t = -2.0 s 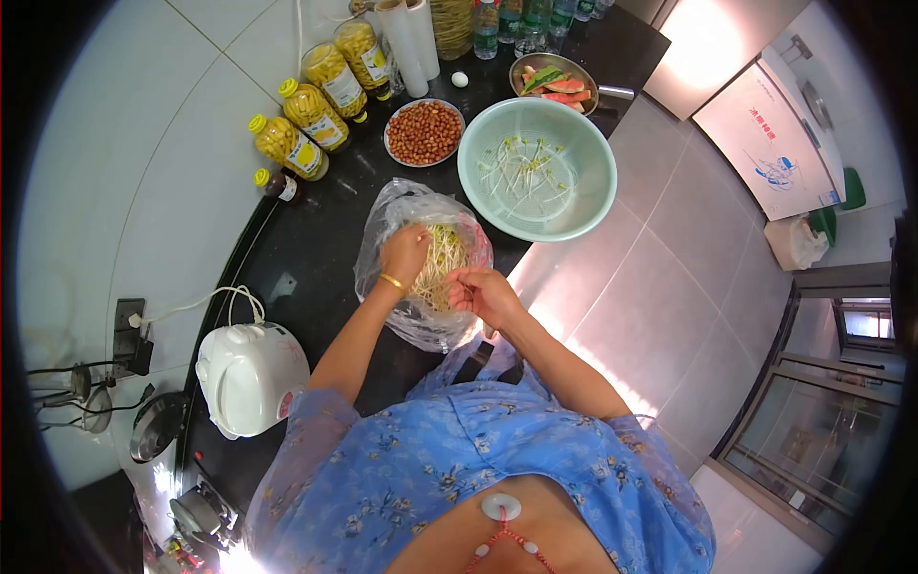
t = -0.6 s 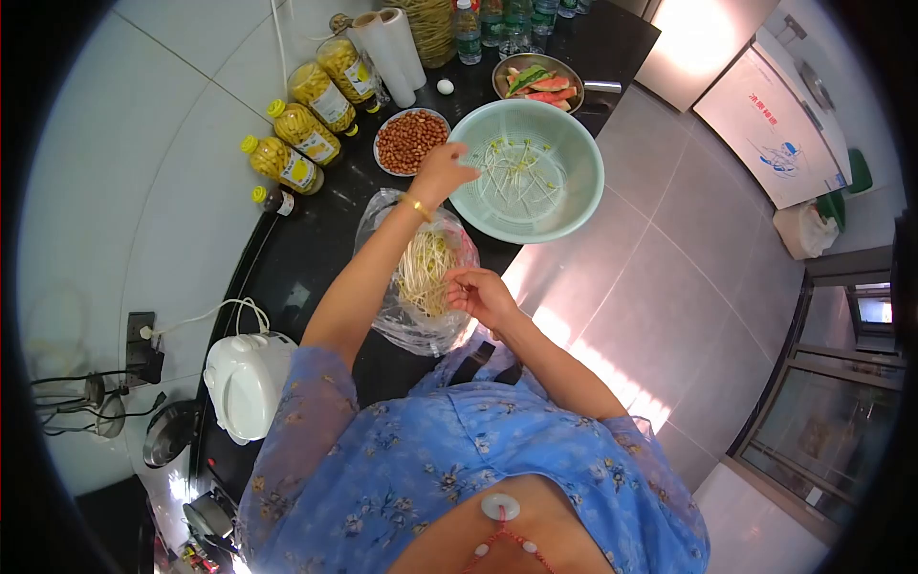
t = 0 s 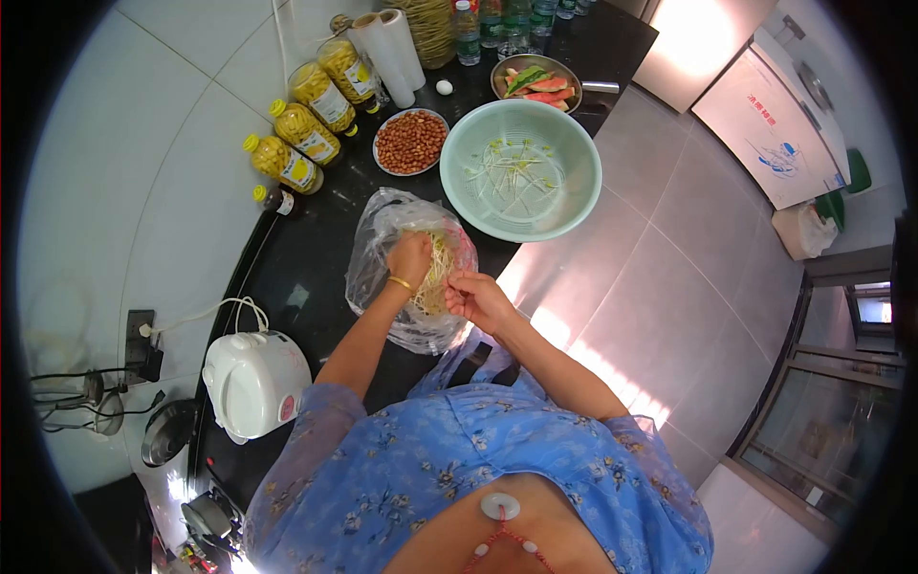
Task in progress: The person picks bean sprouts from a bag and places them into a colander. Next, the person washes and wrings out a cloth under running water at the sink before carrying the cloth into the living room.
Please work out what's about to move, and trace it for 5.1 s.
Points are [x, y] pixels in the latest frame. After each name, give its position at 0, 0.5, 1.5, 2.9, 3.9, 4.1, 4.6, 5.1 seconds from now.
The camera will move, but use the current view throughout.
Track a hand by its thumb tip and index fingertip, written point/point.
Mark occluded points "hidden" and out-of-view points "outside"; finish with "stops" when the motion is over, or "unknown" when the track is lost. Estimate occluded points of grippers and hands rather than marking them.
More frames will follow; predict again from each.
bean sprout: hidden hidden hidden hidden [377, 271] [382, 268] [373, 233] hidden
left hand: [428, 246]/[425, 240] [428, 246]/[427, 243] [370, 248]/[372, 249] [430, 251]/[429, 243] [370, 255]/[369, 256] [380, 256]/[379, 256] [371, 228]/[370, 229] [442, 173]/[442, 167]
right hand: [453, 279]/[448, 283] [446, 281]/[441, 285] [413, 281]/[404, 288] [475, 270]/[466, 278] [393, 277]/[384, 285] [389, 268]/[382, 280] [421, 272]/[414, 280] [445, 266]/[435, 269]

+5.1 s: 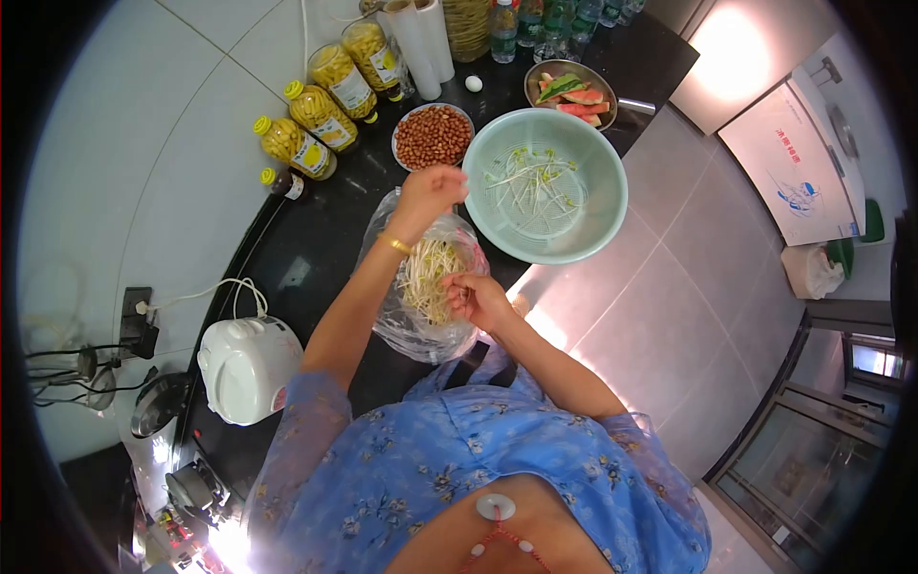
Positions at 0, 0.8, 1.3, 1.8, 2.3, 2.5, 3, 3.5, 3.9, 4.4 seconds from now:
bean sprout: hidden hidden [404, 279] [375, 277] [419, 211] hidden hidden hidden hidden hidden
bean sprout: hidden hidden hidden hidden hidden hidden hidden [399, 298] [396, 273] hidden
left hand: [465, 189]/[466, 181] [421, 252]/[417, 253] [402, 276]/[400, 278] [368, 265]/[368, 266] [423, 224]/[421, 224] [478, 181]/[478, 169] [423, 276]/[413, 272] [401, 286]/[402, 293] [404, 279]/[401, 285] [503, 193]/[500, 182]
right hand: [456, 282]/[446, 284] [451, 288]/[440, 292] [452, 300]/[443, 302] [407, 313]/[397, 316] [451, 295]/[446, 297] [447, 301]/[439, 299] [443, 297]/[438, 295] [416, 308]/[408, 314] [421, 311]/[411, 316] [456, 296]/[445, 295]

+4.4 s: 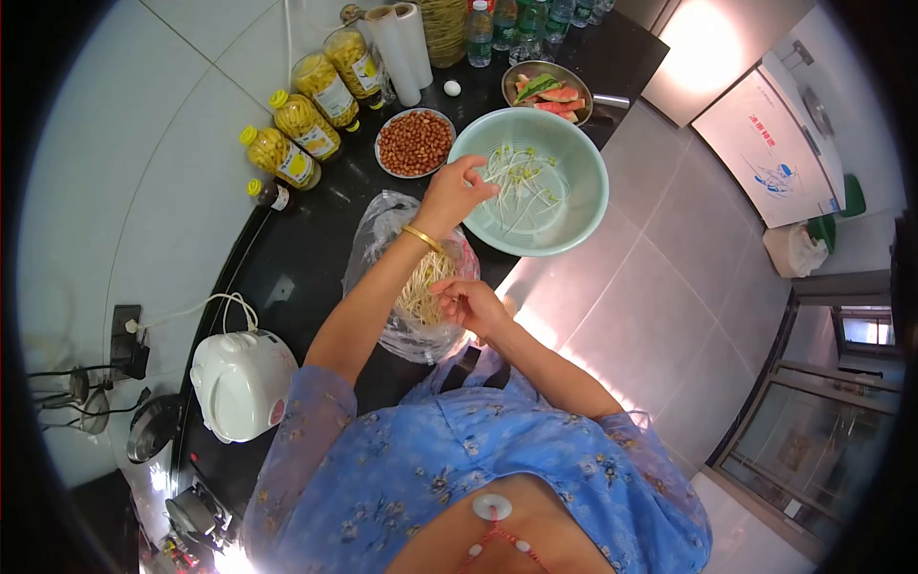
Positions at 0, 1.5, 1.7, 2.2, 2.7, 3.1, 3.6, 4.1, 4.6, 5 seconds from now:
small bunch of bean sprouts: hidden [382, 278] [374, 273] [381, 260] [365, 245] [375, 236] [370, 233] hidden hidden hidden
left hand: [491, 186]/[487, 176] [377, 272]/[375, 277] [371, 264]/[368, 270] [378, 250]/[374, 257] [358, 231]/[354, 239] [367, 223]/[364, 231] [366, 228]/[365, 237] [461, 186]/[453, 186] [435, 261]/[427, 262] [404, 274]/[396, 276]
right hand: [449, 292]/[439, 291] [421, 270]/[411, 274] [412, 289]/[402, 295] [398, 283]/[395, 289] [415, 287]/[408, 295] [428, 274]/[418, 280] [435, 271]/[432, 272] [455, 271]/[453, 281] [466, 278]/[458, 280] [456, 284]/[448, 284]

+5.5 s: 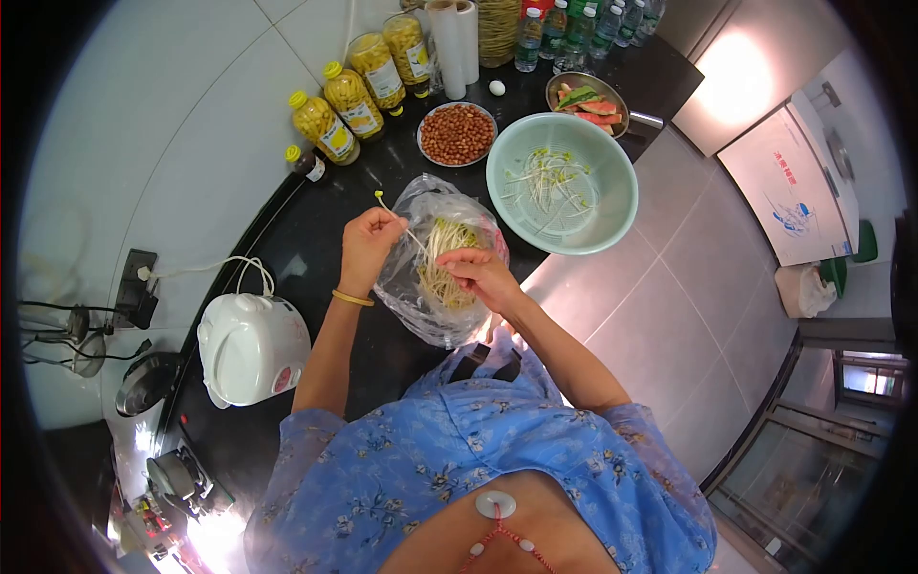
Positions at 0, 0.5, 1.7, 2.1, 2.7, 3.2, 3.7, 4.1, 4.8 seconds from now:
bean sprout: [406, 230] [460, 176] hidden hidden hidden hidden hidden hidden hidden
bean sprout: hidden hidden [427, 248] [424, 259] [459, 272] [446, 257] hidden hidden [466, 257]
left hand: [405, 223]/[400, 230] [467, 177]/[460, 184] [426, 249]/[427, 249] [420, 241]/[424, 246] [451, 270]/[450, 275] [455, 237]/[457, 239] [465, 238]/[468, 236] [463, 238]/[466, 235] [458, 248]/[463, 247]
right hand: [450, 268]/[440, 265] [492, 267]/[490, 268] [478, 274]/[470, 270] [452, 263]/[446, 264] [482, 266]/[481, 268] [501, 243]/[497, 239] [474, 247]/[474, 248] [472, 252]/[471, 252] [496, 226]/[488, 227]

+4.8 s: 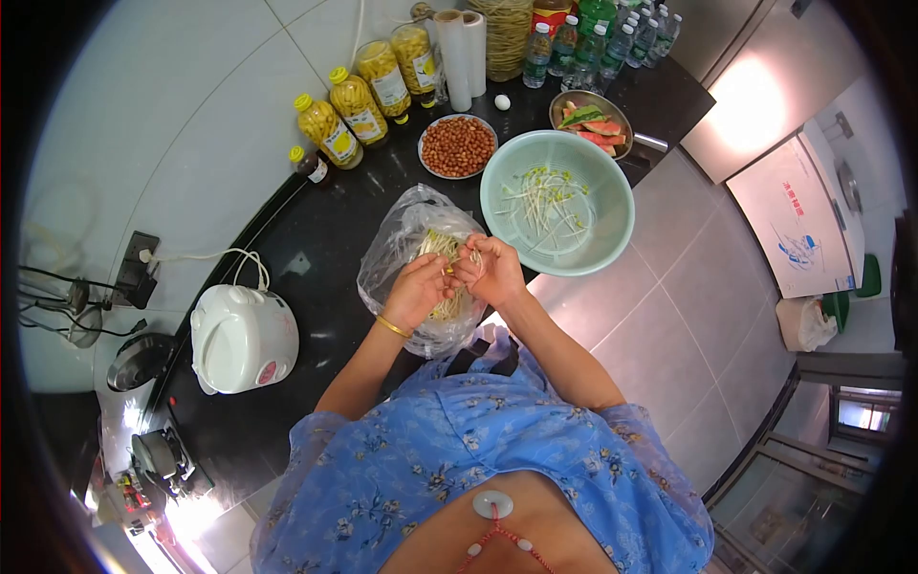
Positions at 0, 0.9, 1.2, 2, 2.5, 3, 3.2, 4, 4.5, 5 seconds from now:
bean sprout: [448, 270] [440, 267] [455, 243] [465, 252] hidden hidden hidden hidden hidden hidden
bunch of yellow-tipped bean sprouts: hidden hidden hidden hidden hidden hidden hidden [374, 235] [377, 242] [416, 257]
left hand: [441, 261]/[446, 260] [437, 254]/[438, 252] [452, 231]/[453, 229] [465, 241]/[465, 238] [497, 198]/[498, 190] [448, 260]/[443, 256] [435, 264]/[429, 265] [370, 240]/[379, 234] [372, 238]/[379, 236] [419, 260]/[415, 256]
right hand: [479, 242]/[472, 242] [456, 270]/[452, 272] [482, 259]/[474, 260] [466, 257]/[464, 260] [479, 279]/[470, 273] [481, 282]/[474, 278] [480, 288]/[474, 283] [400, 274]/[398, 266] [417, 276]/[411, 276] [446, 283]/[440, 279]

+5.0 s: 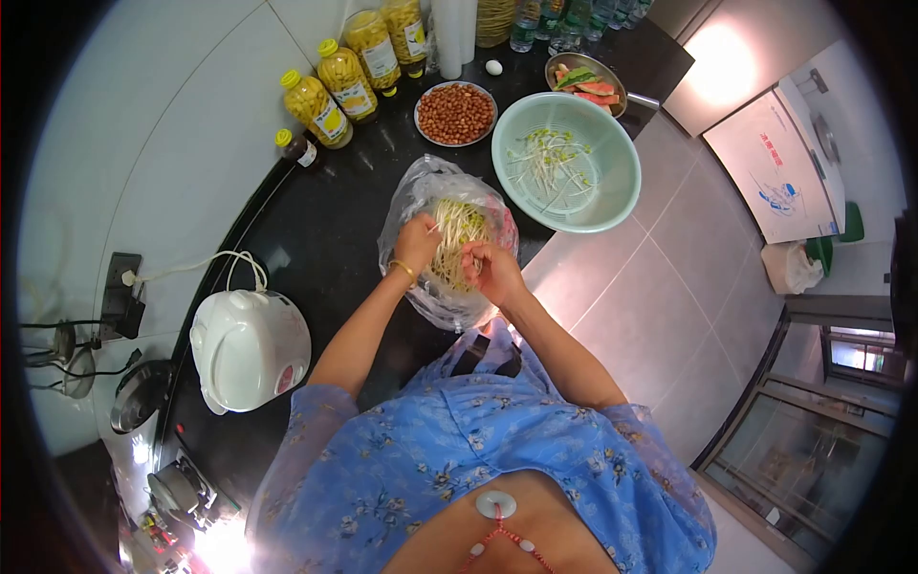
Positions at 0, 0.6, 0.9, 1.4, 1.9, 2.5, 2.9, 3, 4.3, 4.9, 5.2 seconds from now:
bunch of yellow-tipped bean sprouts: [433, 230] [424, 245] [428, 252] [428, 224] [421, 214] [406, 213] [365, 220] [366, 220] hidden hidden hidden
left hand: [437, 232]/[431, 228] [432, 235]/[429, 240] [431, 240]/[430, 245] [425, 218]/[424, 224] [429, 224]/[427, 229] [416, 225]/[416, 229] [367, 225]/[377, 226] [363, 223]/[373, 224] [442, 225]/[429, 232] [419, 218]/[415, 231] [422, 216]/[421, 227]
right hand: [474, 252]/[468, 249] [480, 249]/[472, 245] [471, 247]/[461, 247] [454, 256]/[444, 264] [472, 245]/[465, 246] [447, 259]/[446, 265] [430, 243]/[428, 240] [421, 257]/[414, 244] [474, 251]/[469, 252] [449, 256]/[442, 263] [458, 266]/[453, 271]

